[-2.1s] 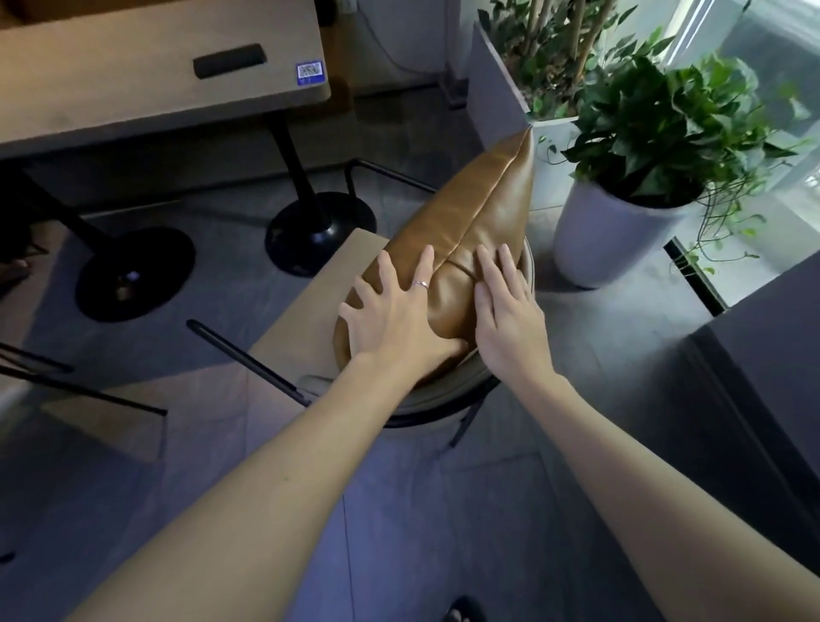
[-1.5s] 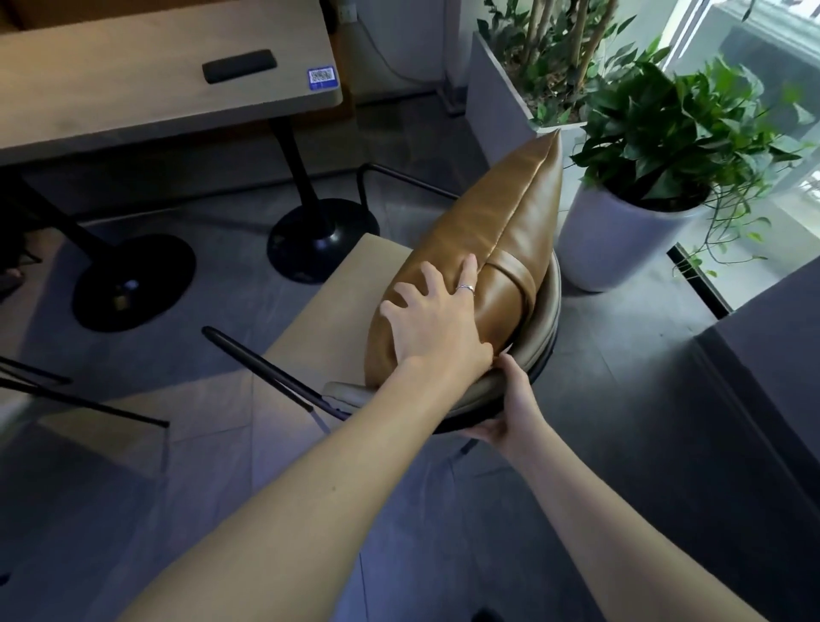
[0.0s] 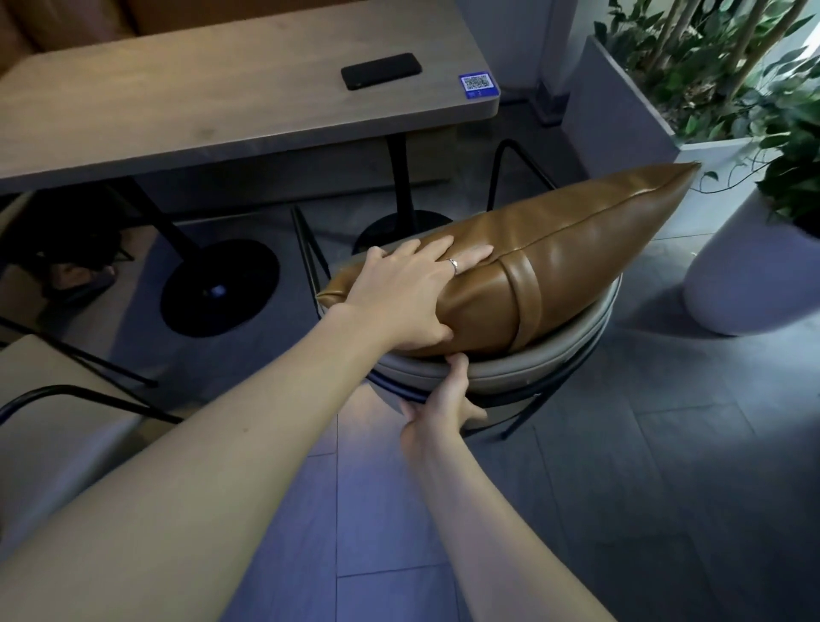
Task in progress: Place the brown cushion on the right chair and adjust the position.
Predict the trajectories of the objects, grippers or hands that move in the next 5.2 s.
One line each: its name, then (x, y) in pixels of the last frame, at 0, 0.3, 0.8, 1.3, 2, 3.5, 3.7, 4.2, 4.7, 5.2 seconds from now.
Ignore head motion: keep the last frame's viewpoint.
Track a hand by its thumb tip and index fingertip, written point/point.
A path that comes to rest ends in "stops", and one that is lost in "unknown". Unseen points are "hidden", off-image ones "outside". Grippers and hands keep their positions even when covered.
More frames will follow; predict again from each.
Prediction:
brown leather cushion: (512, 267) (473, 261) (455, 254) (437, 240) (387, 214) (374, 206) (376, 206) (375, 208) (373, 213) (398, 200)
grey chair with black frame: (468, 353) (443, 343) (430, 332) (429, 330) (396, 315) (375, 325) (372, 324) (369, 326) (365, 328) (397, 316)
left hand: (453, 329)/(488, 233) (410, 313)/(441, 214) (447, 308)/(432, 217) (499, 276)/(484, 176) (459, 247)/(439, 160) (521, 202)/(504, 167) (521, 203)/(504, 164) (519, 203)/(503, 156) (516, 207)/(500, 164) (458, 201)/(433, 154)
right hand: (443, 351)/(456, 384) (407, 337)/(422, 375) (463, 360)/(481, 379) (440, 324)/(458, 348) (424, 288)/(442, 326) (465, 256)/(487, 271) (466, 257)/(489, 269) (474, 258)/(521, 245) (469, 262)/(521, 247) (515, 211)/(523, 215)

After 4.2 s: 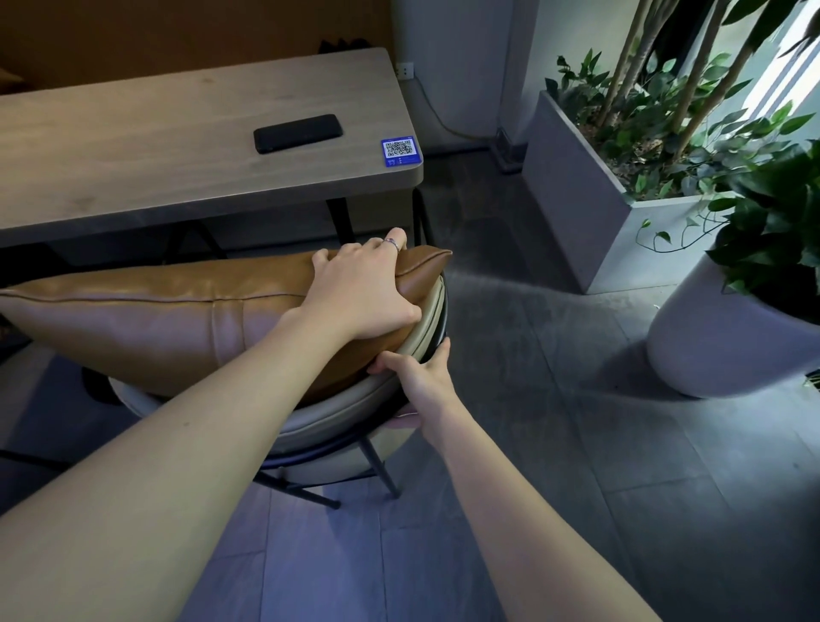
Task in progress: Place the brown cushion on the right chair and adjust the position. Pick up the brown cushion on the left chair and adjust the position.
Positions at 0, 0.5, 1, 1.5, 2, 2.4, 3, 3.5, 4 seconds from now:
brown leather cushion: (227, 321) (224, 327) (231, 327) outside stops
grey chair with black frame: (295, 408) (293, 408) (322, 400) (294, 389) stops
left hand: (419, 306)/(403, 246) (415, 310)/(399, 255) (313, 327)/(288, 260) unknown
right hand: (370, 369)/(443, 336) (369, 370)/(444, 337) (398, 330)/(416, 329) unknown

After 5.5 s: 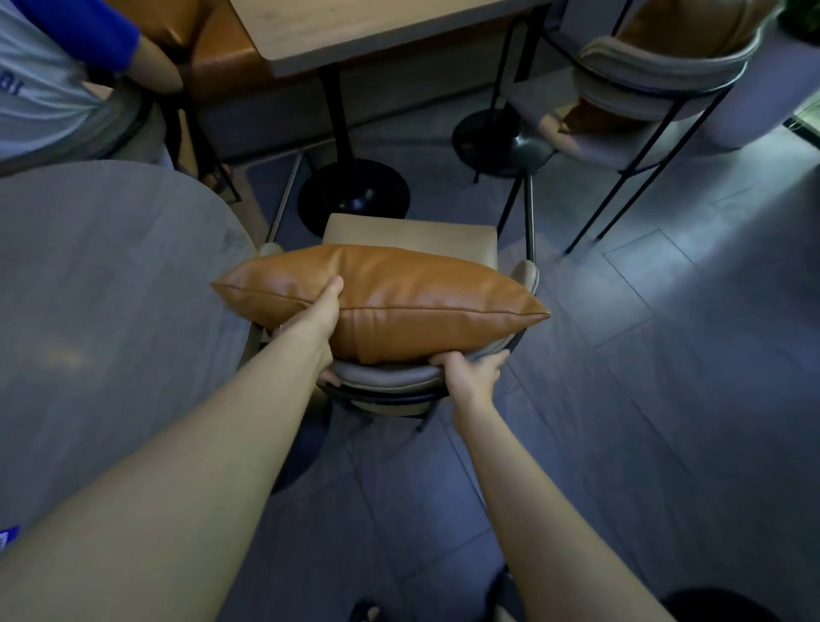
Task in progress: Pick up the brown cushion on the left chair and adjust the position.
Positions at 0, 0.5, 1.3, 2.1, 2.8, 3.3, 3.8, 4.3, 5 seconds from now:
tan leather cushion: (378, 303) (383, 282) (421, 203) (415, 172) (439, 167) (452, 151) (455, 149) (455, 148) (438, 148)
grey chair with black frame: (404, 346) (403, 326) (424, 258) (410, 231) (422, 232) (433, 220) (435, 219) (435, 219) (423, 215)
left hand: (351, 265)/(310, 321) (359, 247)/(328, 295) (390, 161)/(369, 206) (376, 140)/(349, 188) (375, 129)/(348, 177) (386, 115)/(357, 164) (389, 118)/(361, 167) (387, 122)/(355, 169) (404, 161)/(373, 171)
right hand: (433, 355)/(505, 352) (449, 319)/(499, 311) (477, 211)/(496, 205) (432, 186)/(484, 189) (440, 201)/(496, 197) (449, 182)/(486, 177) (450, 182)/(475, 182) (450, 181)/(476, 182) (461, 137)/(479, 148)

